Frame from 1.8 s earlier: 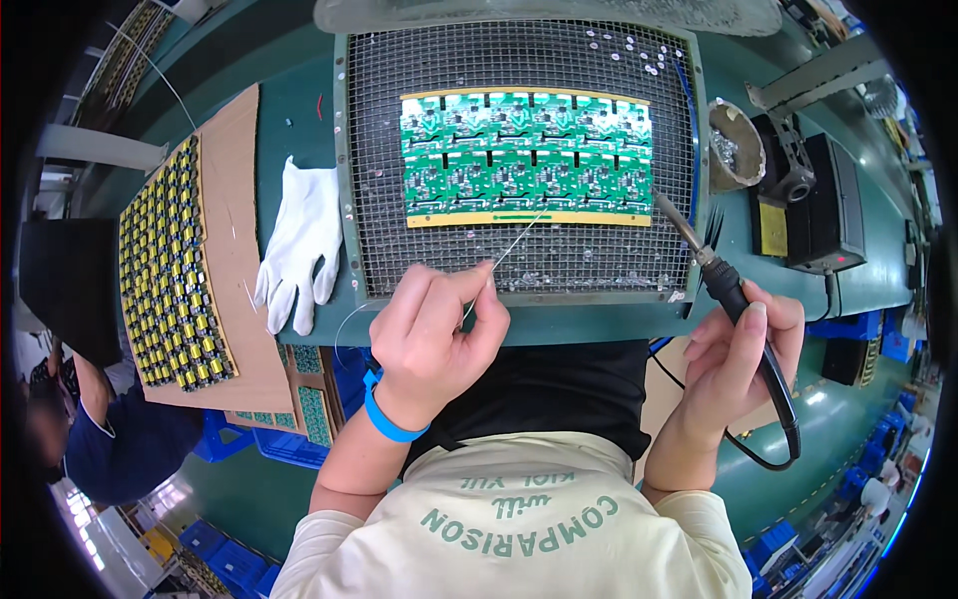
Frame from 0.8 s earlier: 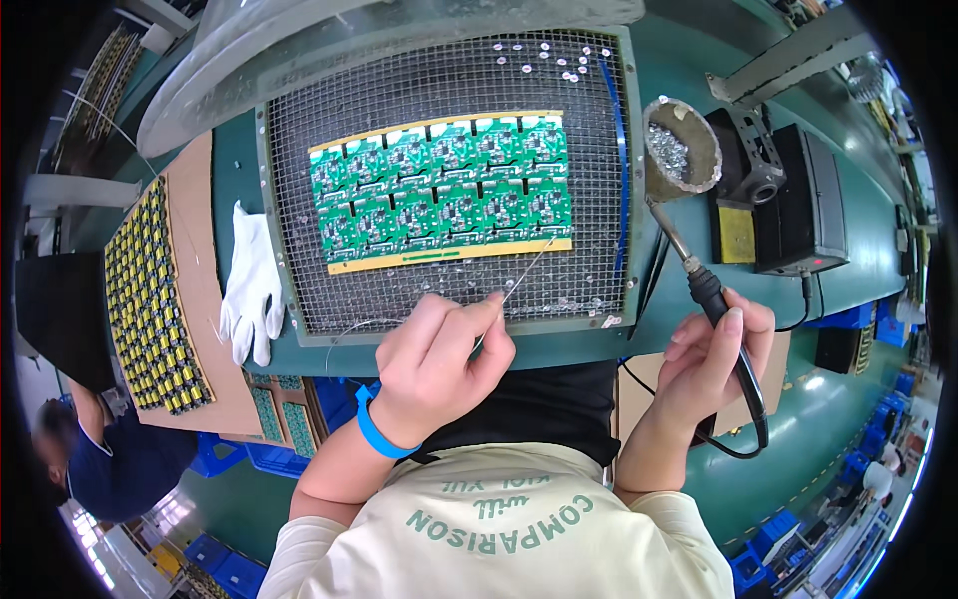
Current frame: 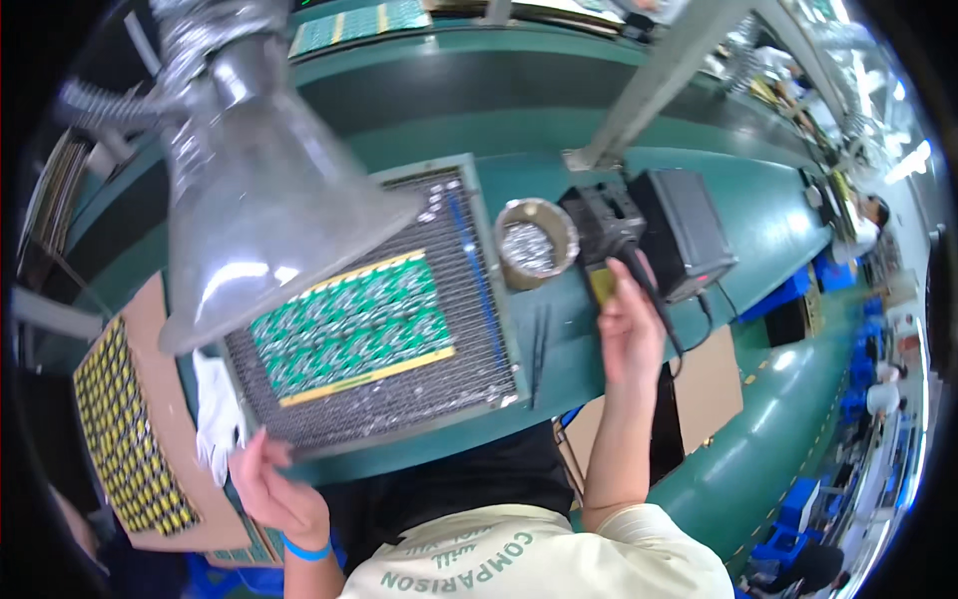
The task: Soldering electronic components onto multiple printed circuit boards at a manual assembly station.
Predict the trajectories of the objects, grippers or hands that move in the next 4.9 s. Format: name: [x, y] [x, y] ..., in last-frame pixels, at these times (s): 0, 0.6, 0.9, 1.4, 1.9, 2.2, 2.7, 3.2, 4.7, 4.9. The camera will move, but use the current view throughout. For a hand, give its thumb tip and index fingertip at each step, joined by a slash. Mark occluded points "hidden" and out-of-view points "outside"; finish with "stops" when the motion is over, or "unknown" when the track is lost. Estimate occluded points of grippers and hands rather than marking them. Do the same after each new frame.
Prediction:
green circuit board panel with yellow edges: [353, 328] [353, 327] [350, 373] [348, 405] [346, 419] [354, 411] [374, 401] [376, 400] [376, 413] [372, 415]
thin silver solder wire: [251, 434] [230, 366] [214, 410] [200, 435] [197, 448] [210, 463] [230, 471] [234, 473] [222, 444] [217, 441]
left hand: [266, 458]/[247, 423] [317, 400]/[263, 352] [306, 451]/[239, 393] [299, 487]/[228, 420] [313, 506]/[227, 438] [334, 514]/[239, 449] [353, 515]/[255, 460] [356, 517]/[256, 462] [329, 491]/[247, 428] [323, 487]/[246, 426]
right hand: [631, 285]/[635, 261] [462, 312]/[454, 285] [502, 354]/[492, 316] [526, 396]/[520, 341] [547, 401]/[537, 344] [558, 383]/[544, 327] [566, 363]/[547, 316] [571, 369]/[555, 315] [563, 422]/[558, 354] [557, 430]/[552, 365]

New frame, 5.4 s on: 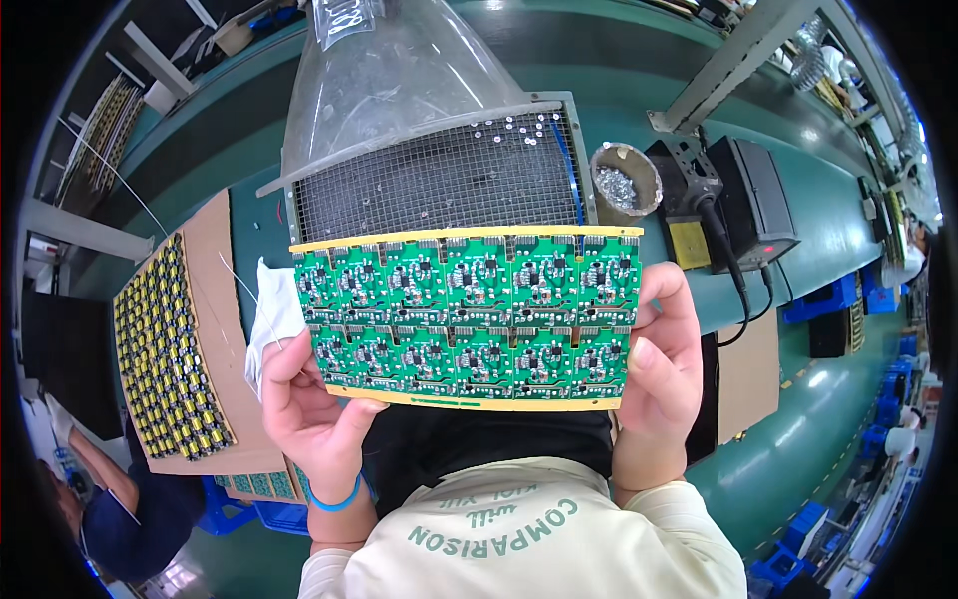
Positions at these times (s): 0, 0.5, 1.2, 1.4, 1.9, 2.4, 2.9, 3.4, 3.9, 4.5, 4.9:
thin silver solder wire: [278, 341] [276, 347] [279, 346] [279, 347] [279, 347] [279, 355] [278, 362] [280, 366] [285, 364] stops
left hand: [382, 393]/[307, 331] [376, 404]/[300, 337] [373, 408]/[300, 340] [372, 404]/[302, 341] [375, 403]/[301, 346] [380, 416]/[303, 353] [383, 423]/[300, 359] [391, 427]/[300, 361] [393, 424]/[308, 359] [399, 429]/[312, 364] [402, 433]/[316, 365]
right hand: [632, 348]/[638, 289] [626, 348]/[630, 288] [624, 340]/[618, 284] [622, 341]/[617, 284] [613, 354]/[609, 292] [616, 345]/[601, 276] [621, 341]/[589, 271] [619, 337]/[586, 270] [623, 336]/[590, 267] [630, 339]/[593, 271] [630, 340]/[596, 270]

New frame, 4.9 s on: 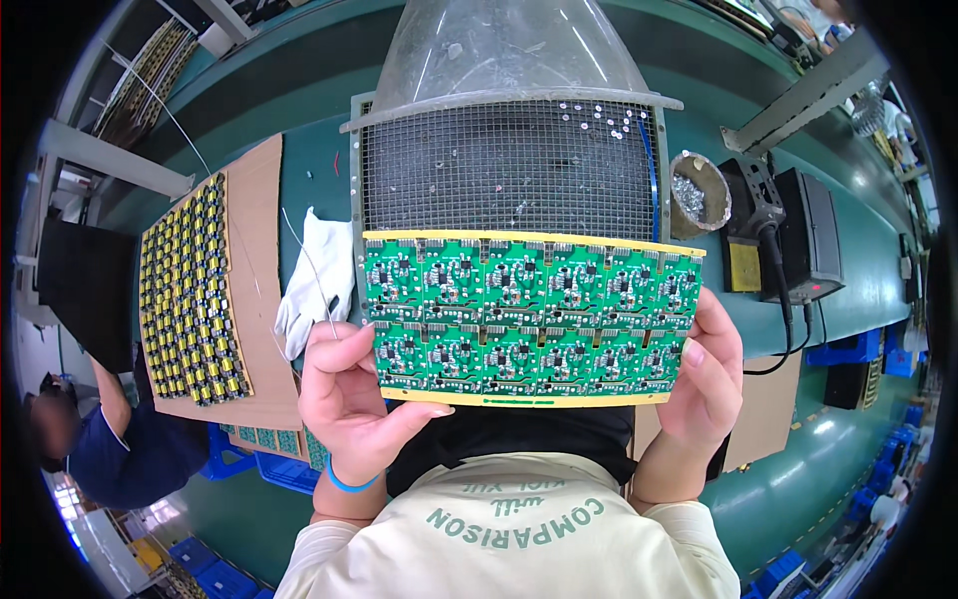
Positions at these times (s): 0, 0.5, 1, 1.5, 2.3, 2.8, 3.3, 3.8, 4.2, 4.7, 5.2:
green circuit board panel with yellow edges: [531, 319] [526, 314] [515, 226] [516, 233] [516, 233] [516, 233] [516, 233] [516, 233] [516, 233] [515, 229] [526, 251]
black soldering iron: [772, 256] [772, 256] [772, 256] [772, 256] [692, 221] [669, 189] [755, 244] [792, 293] [763, 242] stops
thin silver solder wire: [334, 329] [329, 320] [363, 250] [468, 268] [489, 246] [498, 249] [371, 270] [343, 260] [349, 255] [388, 241] [382, 269]
left hand: [447, 412]/[364, 328] [451, 399]/[370, 325] [435, 292]/[401, 234] [441, 298]/[454, 271] [484, 284]/[483, 248] [489, 284]/[491, 250] [368, 306]/[378, 272] [379, 304]/[355, 255] [407, 305]/[366, 250] [446, 294]/[412, 234] [448, 334]/[402, 270]
right hand: [692, 352]/[669, 276] [683, 332]/[661, 264] [632, 251]/[639, 210] [788, 280]/[781, 267] [684, 218]/[683, 210] [663, 186]/[665, 189] [793, 274]/[782, 264] [813, 321]/[807, 315] [766, 270]/[763, 251] [628, 258]/[629, 233] [673, 265]/[659, 234]

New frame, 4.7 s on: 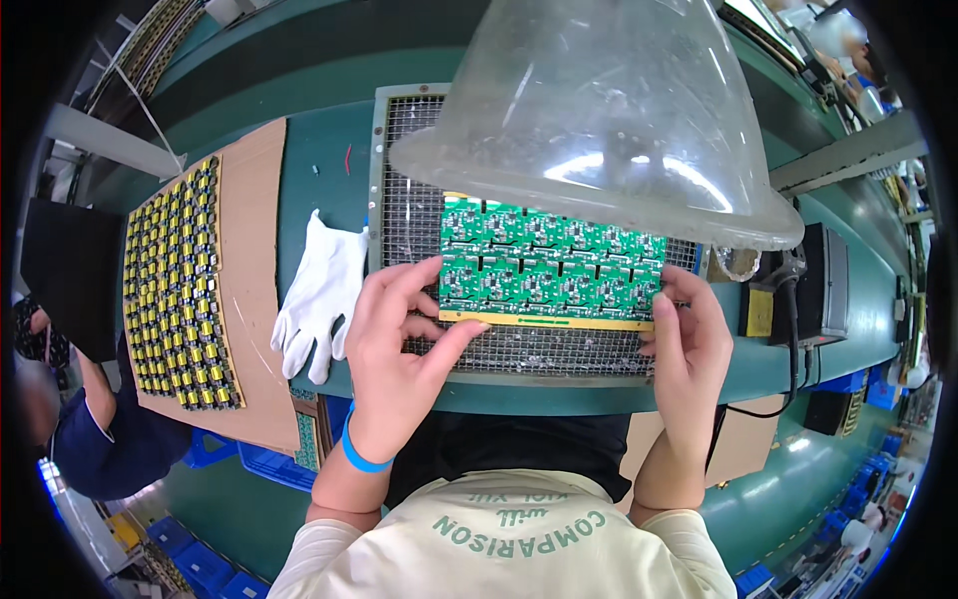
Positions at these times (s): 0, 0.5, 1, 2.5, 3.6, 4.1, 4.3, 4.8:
green circuit board panel with yellow edges: [552, 264] [568, 297] [583, 333] [557, 262] stops
black soldering iron: [789, 297] [789, 297] [789, 297] [789, 297] [605, 304] [598, 310] [627, 314] [747, 319]
thin silver solder wire: [409, 262] [404, 300] [411, 325] [440, 317] [449, 310] [450, 303] [430, 304] [370, 294]
left hand: [468, 324]/[437, 258] [475, 376]/[430, 305] [482, 417]/[437, 336] [421, 344]/[430, 323] [433, 338]/[435, 315] [436, 330]/[438, 307] [412, 333]/[416, 308] [372, 335]/[380, 299]
right hand: [661, 304]/[664, 277] [709, 323]/[696, 284] [745, 347]/[703, 301] [780, 334]/[774, 310] [637, 333]/[644, 326] [634, 339]/[639, 337] [680, 348]/[670, 338] [760, 353]/[758, 309]

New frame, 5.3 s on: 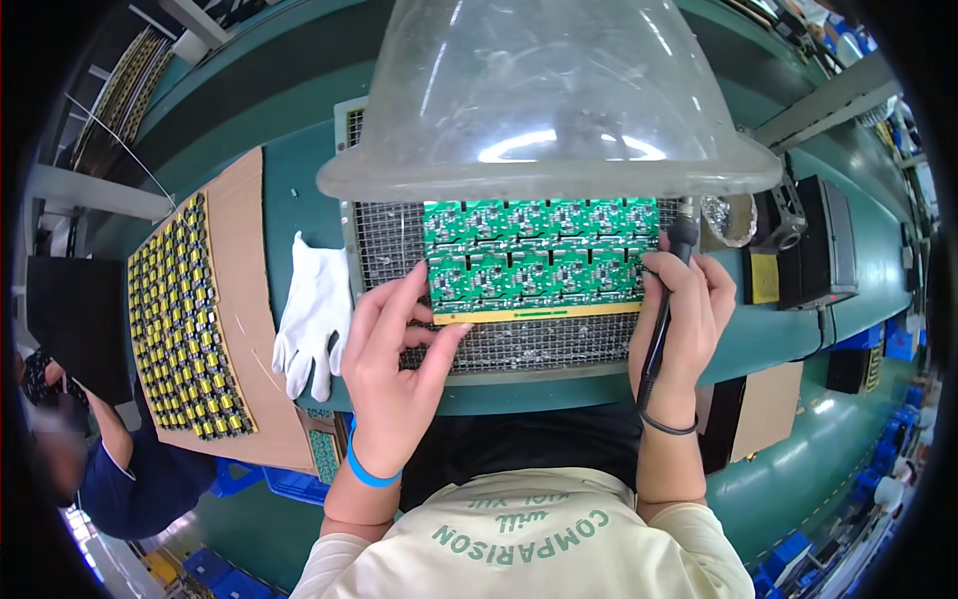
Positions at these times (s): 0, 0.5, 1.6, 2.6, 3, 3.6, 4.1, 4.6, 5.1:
green circuit board panel with yellow edges: [539, 252] [559, 284] [806, 224] hidden hidden [739, 48] stops
black soldering iron: [680, 252] [738, 277] hidden [818, 203] [777, 346] [732, 298] [686, 264] [692, 320] [787, 261]
thin silver solder wire: [395, 270] [386, 289] hidden hidden hidden [351, 293] [369, 300] [608, 361] hidden
green circuit board panel with yellow transformers: [210, 374] [210, 374] [210, 374] [184, 395] [162, 497] [568, 283] [538, 257] stops
left hand: [450, 328]/[423, 267] [436, 354]/[400, 296] [292, 425]/[236, 404] [200, 372]/[189, 379] [168, 547]/[145, 499] [480, 354]/[426, 284] [429, 329]/[413, 285] [567, 397]/[601, 371] [479, 336]/[501, 311]
right hand: [652, 277]/[655, 257] [684, 327]/[727, 299] [876, 275]/[866, 242] [851, 206]/[839, 179] [792, 346]/[774, 311] [670, 340]/[724, 300] [642, 278]/[663, 245] [620, 365]/[675, 299] [805, 273]/[789, 238]

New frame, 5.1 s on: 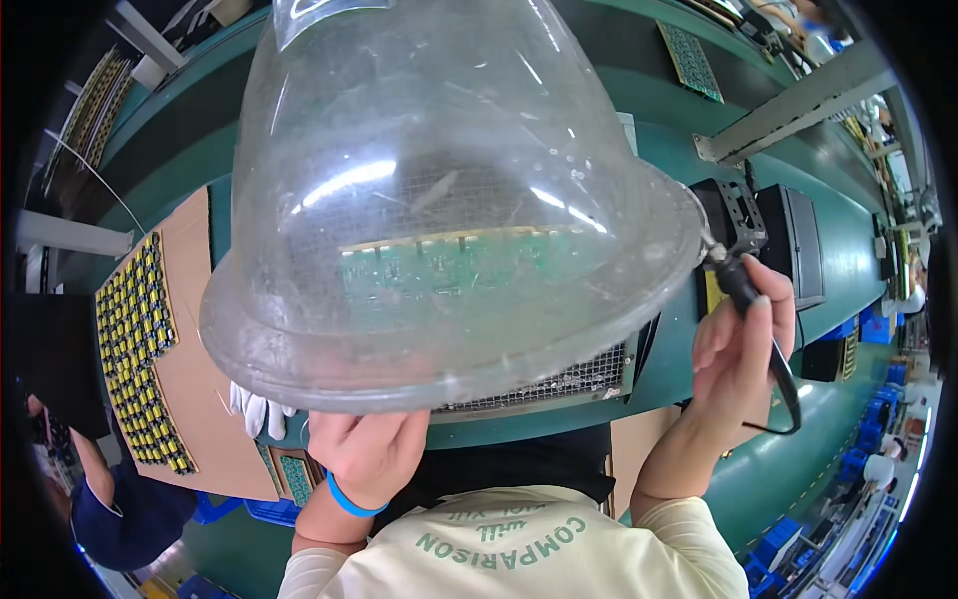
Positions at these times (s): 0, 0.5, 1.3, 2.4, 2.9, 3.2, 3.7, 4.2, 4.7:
black soldering iron: [739, 288] [714, 306] [752, 315] [701, 308] [670, 339] [667, 340] [679, 340] [686, 335] [605, 335]
thin silver solder wire: hidden hidden hidden hidden hidden [402, 377] [399, 353] [363, 359] [368, 354]
left hand: [413, 381]/[429, 361] [448, 378]/[476, 355] [383, 391]/[402, 365] [447, 377]/[483, 343] [377, 388]/[394, 357] [385, 399]/[391, 377] [373, 400]/[383, 360] [343, 400]/[347, 362] [346, 399]/[351, 360]
right hand: [759, 300]/[743, 263] [676, 271]/[672, 263] [748, 332]/[752, 316] [687, 299]/[692, 287] [627, 310]/[638, 288] [581, 301]/[594, 277] [589, 300]/[609, 282] [612, 311]/[631, 292] [556, 305]/[556, 284]

